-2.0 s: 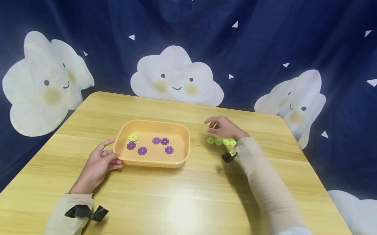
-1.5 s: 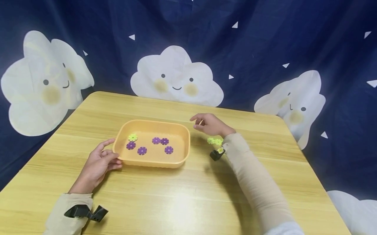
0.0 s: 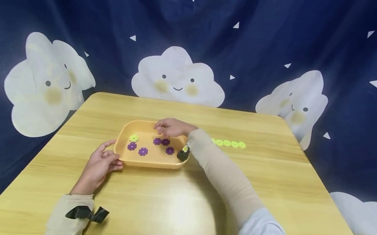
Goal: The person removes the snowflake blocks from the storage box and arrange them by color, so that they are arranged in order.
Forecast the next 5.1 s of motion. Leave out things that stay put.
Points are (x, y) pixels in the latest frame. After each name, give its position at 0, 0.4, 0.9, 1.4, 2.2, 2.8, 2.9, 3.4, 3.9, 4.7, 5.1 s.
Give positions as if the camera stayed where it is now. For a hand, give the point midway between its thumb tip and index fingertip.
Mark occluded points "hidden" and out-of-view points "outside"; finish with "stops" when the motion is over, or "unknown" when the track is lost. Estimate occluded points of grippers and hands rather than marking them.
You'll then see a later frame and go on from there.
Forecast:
yellow snowflake block: (134, 138) (134, 138) (134, 138) (140, 140) (145, 140) (147, 141) (147, 141) (150, 136) (159, 131) (178, 125) (186, 123)
right hand: (153, 129) (143, 132) (134, 137) (138, 137) (143, 142) (146, 142) (145, 142) (148, 137) (156, 132) (175, 127) (183, 124)

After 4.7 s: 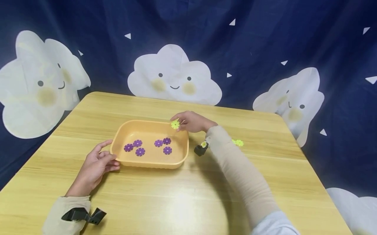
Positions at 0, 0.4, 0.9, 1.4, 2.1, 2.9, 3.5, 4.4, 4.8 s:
yellow snowflake block: (175, 124) (183, 122) (197, 124) (212, 127) (229, 132) (244, 140) (248, 142) stops
right hand: (172, 126) (180, 124) (195, 124) (211, 127) (227, 132) (244, 140) (247, 142) (248, 144) (245, 140)

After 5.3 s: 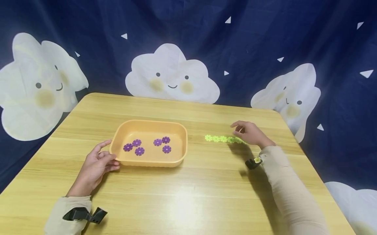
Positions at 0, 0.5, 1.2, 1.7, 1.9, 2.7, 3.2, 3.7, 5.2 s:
right hand: (232, 130) (217, 125) (194, 120) (181, 110) (170, 116) (155, 140) (155, 144) (154, 146) (153, 140)

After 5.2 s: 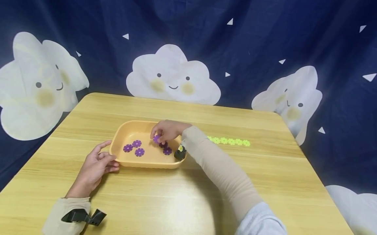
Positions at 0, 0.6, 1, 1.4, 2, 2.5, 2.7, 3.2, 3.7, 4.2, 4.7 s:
light purple snowflake block: (157, 139) (166, 133) (176, 129) (186, 128) (201, 132) (204, 136) (205, 139) (208, 145) (209, 148) stops
right hand: (154, 141) (164, 134) (173, 131) (183, 130) (198, 134) (202, 138) (203, 141) (206, 147) (207, 150) stops

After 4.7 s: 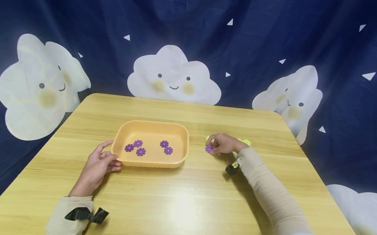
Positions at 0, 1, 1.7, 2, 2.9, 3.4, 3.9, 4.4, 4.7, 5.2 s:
dark purple snowflake block: (164, 144) (164, 144) (164, 144) (164, 144) (164, 144) (156, 142) (156, 143) (155, 144) (156, 145) (157, 139)
right hand: (208, 150) (193, 135) (178, 130) (171, 129) (157, 136) (152, 137) (156, 143) (154, 145) (156, 147) (153, 143)

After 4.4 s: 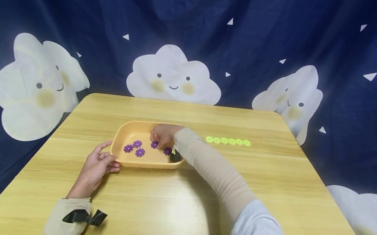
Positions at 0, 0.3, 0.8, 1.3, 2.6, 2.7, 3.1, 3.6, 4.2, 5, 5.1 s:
dark purple snowflake block: (155, 144) (156, 146) (157, 140) (161, 134) (191, 130) (194, 131) (203, 132) (209, 135) (214, 140) (216, 147) (216, 148)
right hand: (153, 146) (156, 148) (152, 143) (156, 136) (189, 132) (191, 132) (202, 134) (209, 137) (213, 142) (215, 149) (215, 150)

